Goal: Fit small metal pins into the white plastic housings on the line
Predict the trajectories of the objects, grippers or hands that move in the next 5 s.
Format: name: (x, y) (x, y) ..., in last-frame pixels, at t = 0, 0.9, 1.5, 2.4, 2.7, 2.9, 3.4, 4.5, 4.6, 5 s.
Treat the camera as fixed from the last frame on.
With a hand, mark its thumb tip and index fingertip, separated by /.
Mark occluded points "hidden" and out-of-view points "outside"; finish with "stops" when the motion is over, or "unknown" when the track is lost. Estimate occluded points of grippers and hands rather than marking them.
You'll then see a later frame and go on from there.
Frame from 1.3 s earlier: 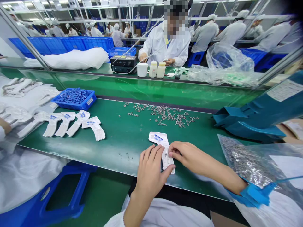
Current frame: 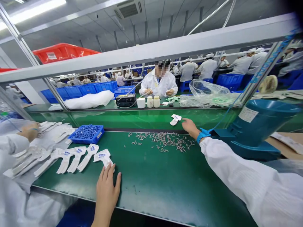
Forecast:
white plastic housing with blue buttons: (105, 158) (165, 167) stops
small metal spring pin: hidden (186, 153) (178, 176) (178, 180) (179, 182) (178, 183) (177, 182) (176, 185) (176, 184) (177, 187)
left hand: (119, 174)/(116, 165) (172, 192)/(176, 183) (175, 178)/(178, 178) (175, 181)/(178, 183) (175, 182)/(178, 184) (172, 183)/(177, 182) (173, 184)/(176, 184) (173, 184)/(172, 181) (172, 184)/(172, 180) (172, 185)/(178, 185)
right hand: (179, 121)/(179, 120) (188, 155)/(187, 153) (178, 174)/(177, 175) (184, 184)/(182, 173) (185, 186)/(184, 176) (182, 185)/(182, 175) (182, 187)/(177, 177) (179, 184)/(179, 179) (178, 184)/(178, 178) (180, 189)/(182, 181)

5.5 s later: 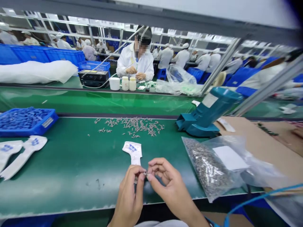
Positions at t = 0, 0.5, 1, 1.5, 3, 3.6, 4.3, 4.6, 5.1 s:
white plastic housing with blue buttons: (134, 153) (135, 158) (136, 156) (137, 157) (135, 158) (135, 159) (134, 160) stops
small metal spring pin: hidden hidden hidden hidden hidden hidden (142, 152) (135, 163) (135, 163)
left hand: (143, 176)/(148, 173) (129, 168)/(133, 162) (136, 174)/(144, 164) (136, 176)/(145, 165) (141, 179)/(140, 163) (140, 178)/(139, 164) (134, 170)/(136, 159) (133, 166)/(136, 165) (133, 168)/(136, 165)
right hand: (148, 174)/(148, 166) (234, 85)/(227, 90) (174, 124)/(167, 124) (163, 126)/(163, 126) (138, 161)/(140, 167) (149, 143)/(148, 144) (144, 149)/(141, 147) (134, 165)/(134, 162) (137, 163)/(135, 164)

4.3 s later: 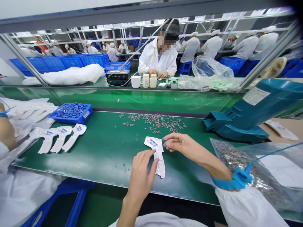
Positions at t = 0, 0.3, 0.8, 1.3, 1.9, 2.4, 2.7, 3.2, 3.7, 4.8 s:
small metal spring pin: (164, 146) (158, 154) (158, 155) (159, 154) (159, 154) (158, 158) (158, 160) (161, 159) (162, 160) hidden
left hand: (156, 161)/(158, 151) (156, 157)/(158, 156) (155, 159)/(158, 157) (156, 158)/(160, 155) (157, 157)/(158, 156) (155, 158)/(158, 162) (155, 155)/(158, 167) (158, 161)/(162, 161) (159, 164)/(163, 165) (157, 166)/(161, 160)
right hand: (166, 143)/(162, 141) (157, 155)/(157, 153) (160, 154)/(157, 156) (161, 153)/(158, 149) (162, 156)/(161, 149) (164, 160)/(160, 156) (166, 164)/(157, 165) (163, 161)/(162, 159) (163, 163)/(162, 163) (295, 75)/(280, 82)

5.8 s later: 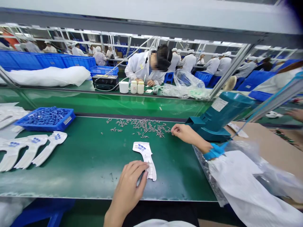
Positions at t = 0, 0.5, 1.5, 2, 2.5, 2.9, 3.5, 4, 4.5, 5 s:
small metal spring pin: (171, 132) (157, 150) (156, 149) hidden hidden hidden hidden hidden hidden hidden
left hand: (146, 173)/(151, 168) (155, 152)/(158, 152) (155, 148)/(158, 154) (147, 153)/(150, 157) (146, 158)/(149, 163) stops
right hand: (174, 131)/(172, 133) (158, 151)/(157, 153) (160, 145)/(158, 149) unknown

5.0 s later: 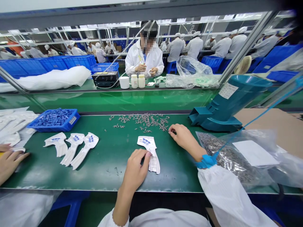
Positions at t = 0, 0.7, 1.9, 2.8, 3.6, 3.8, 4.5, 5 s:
small metal spring pin: hidden hidden (166, 133) (155, 159) (157, 162) stops
left hand: (149, 153)/(153, 159) (149, 153)/(153, 158) (150, 153)/(153, 158) (153, 160)/(158, 158) (153, 157)/(159, 167) (155, 156)/(158, 172) (155, 166)/(160, 165) (155, 160)/(158, 176)
right hand: (171, 132)/(169, 133) (174, 132)/(167, 130) (168, 134)/(166, 134) (159, 162)/(155, 161) (163, 163)/(159, 164) (163, 165)/(158, 167) (163, 164)/(162, 167) (163, 166)/(159, 169)

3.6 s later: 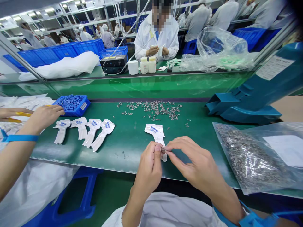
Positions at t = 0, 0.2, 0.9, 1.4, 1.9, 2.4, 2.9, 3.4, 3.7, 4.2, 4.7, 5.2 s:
small metal spring pin: (163, 150) (163, 152) (165, 151) (164, 152) (166, 150) (166, 152) (166, 155) (168, 159) (174, 163) (167, 158) (161, 154) (164, 153)
left hand: (160, 145)/(165, 155) (162, 144)/(164, 159) (161, 154)/(167, 153) (161, 148)/(164, 164) (161, 149)/(164, 162) (162, 150)/(161, 166) (161, 157)/(168, 157) (166, 157)/(162, 169) (177, 160)/(164, 170) (161, 151)/(163, 154) (162, 157)/(164, 154) (165, 156)/(165, 158)
right hand: (171, 152)/(166, 153) (170, 153)/(165, 155) (171, 153)/(169, 155) (170, 155)/(165, 158) (168, 154)/(165, 152) (172, 153)/(166, 156) (170, 157)/(167, 158) (173, 165)/(170, 172) (185, 168)/(186, 178) (190, 133)/(187, 132) (165, 158)/(161, 160) (165, 153)/(163, 156)

